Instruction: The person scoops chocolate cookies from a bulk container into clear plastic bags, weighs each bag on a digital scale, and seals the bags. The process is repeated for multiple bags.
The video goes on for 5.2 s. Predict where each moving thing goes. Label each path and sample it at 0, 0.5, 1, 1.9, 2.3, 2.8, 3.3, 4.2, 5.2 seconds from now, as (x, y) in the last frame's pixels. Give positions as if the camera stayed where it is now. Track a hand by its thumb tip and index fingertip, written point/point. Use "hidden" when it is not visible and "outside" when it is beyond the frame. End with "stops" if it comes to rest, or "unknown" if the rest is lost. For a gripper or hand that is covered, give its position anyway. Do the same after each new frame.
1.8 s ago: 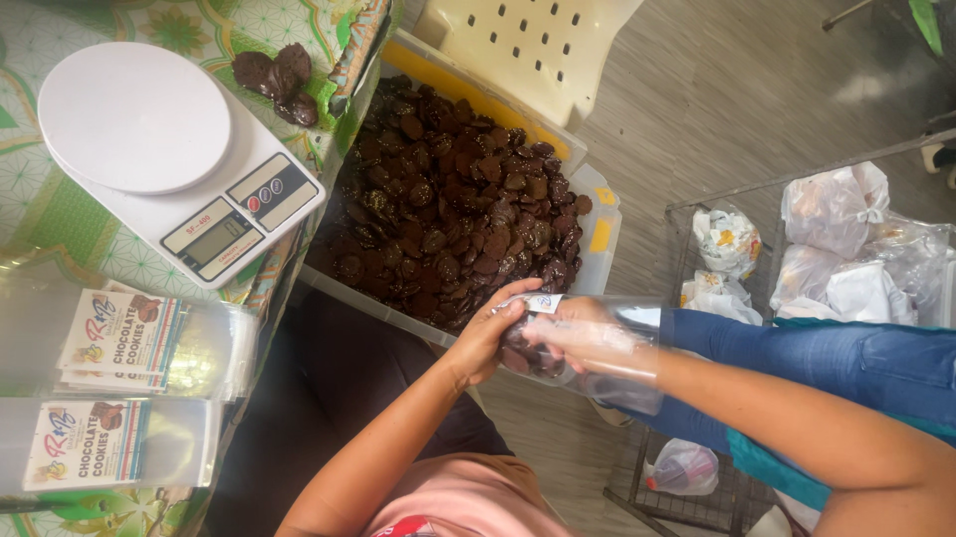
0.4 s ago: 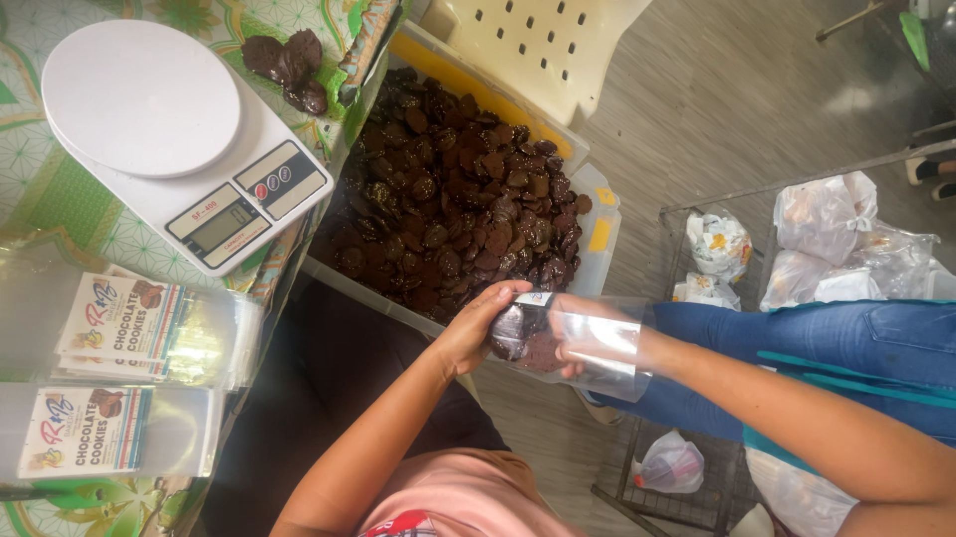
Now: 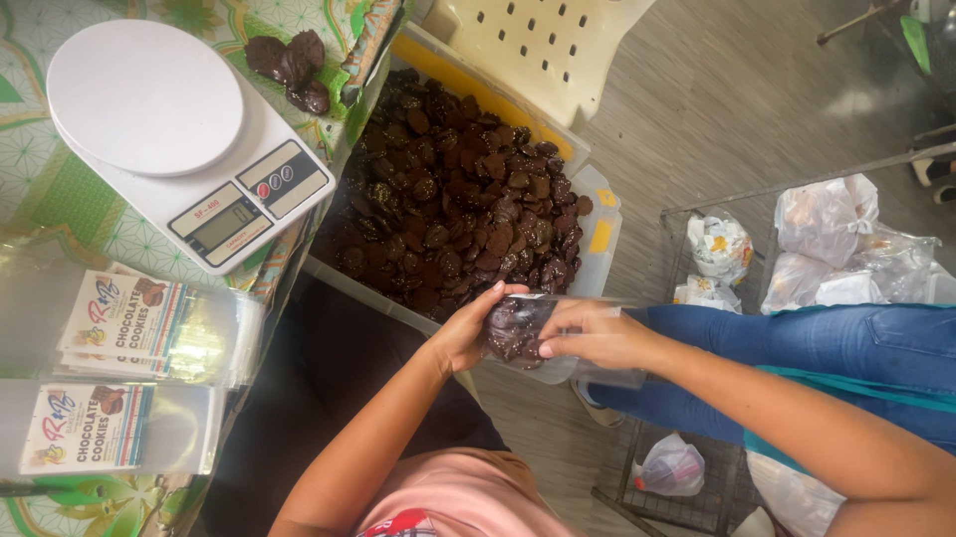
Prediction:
clear plastic bag of chocolate cookies: (547, 334) (536, 335) (515, 280) (398, 236) (420, 239) (429, 219) (427, 222) (505, 304) (514, 297)
handful of chocolate cookies: hidden hidden hidden hidden hidden (524, 175) (453, 188) hidden hidden
left hand: (501, 280)/(530, 288) (502, 287)/(524, 292) (463, 222)/(504, 227) (356, 200)/(412, 201) (363, 201)/(412, 199) (365, 199)/(413, 199) (368, 198)/(414, 198) (430, 251)/(486, 249) (429, 272)/(470, 244)
right hand: (544, 347)/(541, 340) (527, 336)/(548, 323) (551, 293)/(574, 273) (411, 203)/(386, 194) (419, 224)/(416, 209) (515, 178)/(516, 144) (453, 238)/(436, 178) (512, 312)/(521, 317) (534, 282)/(534, 293)

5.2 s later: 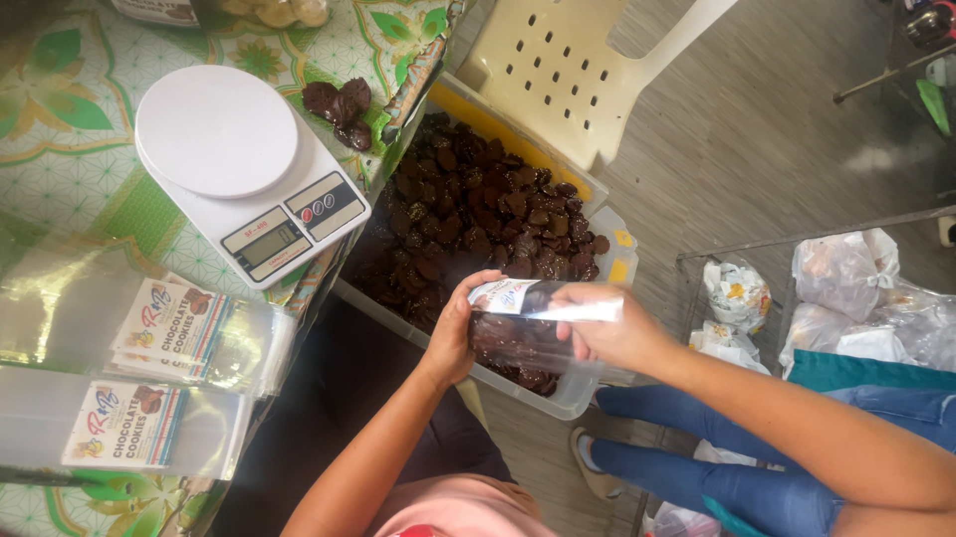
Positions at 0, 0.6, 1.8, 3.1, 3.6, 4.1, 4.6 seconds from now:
clear plastic bag of chocolate cookies: (535, 324) (543, 329) (553, 330) (541, 356) (542, 348) (538, 340) (529, 345)
left hand: (457, 297)/(495, 274) (461, 309)/(505, 275) (471, 291)/(519, 279) (516, 292)/(554, 324) (507, 292)/(535, 318) (499, 288)/(539, 316) (496, 291)/(530, 314)
right hand: (553, 311)/(554, 321) (556, 318)/(546, 324) (564, 311)/(582, 309) (570, 394)/(575, 378) (560, 379)/(561, 366) (566, 362)/(553, 355) (531, 378)/(556, 361)

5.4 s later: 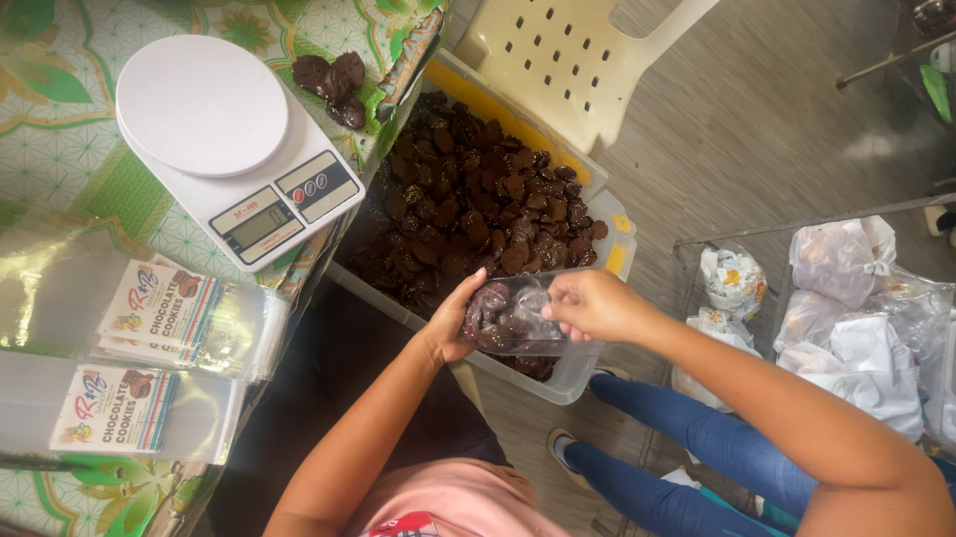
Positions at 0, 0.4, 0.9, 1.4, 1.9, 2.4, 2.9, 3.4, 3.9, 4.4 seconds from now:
clear plastic bag of chocolate cookies: (517, 315) (517, 318) (515, 322) (481, 303) (482, 295) (318, 164) (182, 75) (211, 66) stops
left hand: (480, 267)/(520, 290) (490, 271)/(527, 296) (485, 269)/(523, 288) (439, 253)/(494, 269) (412, 243)/(486, 259) (385, 242)/(418, 232) (409, 247)/(434, 234) (369, 238)/(397, 243) (369, 230)/(400, 221) (372, 229)/(401, 222)
right hand: (541, 314)/(549, 315) (526, 332)/(545, 321) (535, 332)/(543, 318) (538, 365)/(545, 340) (534, 349)/(522, 334) (314, 160)/(339, 135) (143, 101)/(100, 9) (417, 260)/(419, 217) (437, 214)/(434, 195) outside

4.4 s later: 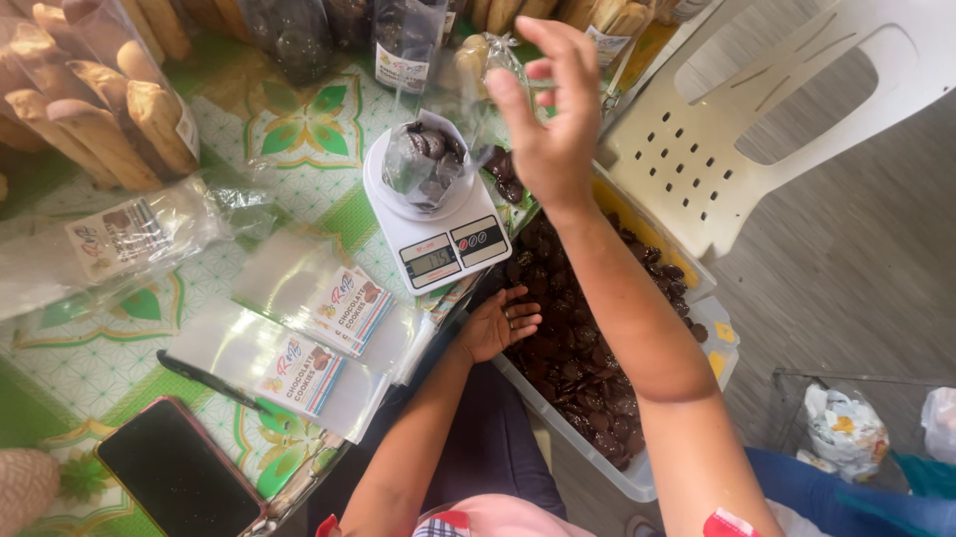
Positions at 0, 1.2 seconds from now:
clear plastic bag of chocolate cookies: (426, 152) (390, 141)
left hand: (501, 291)/(524, 291) (377, 345)/(313, 277)
right hand: (498, 77)/(516, 37) (323, 18)/(368, 24)

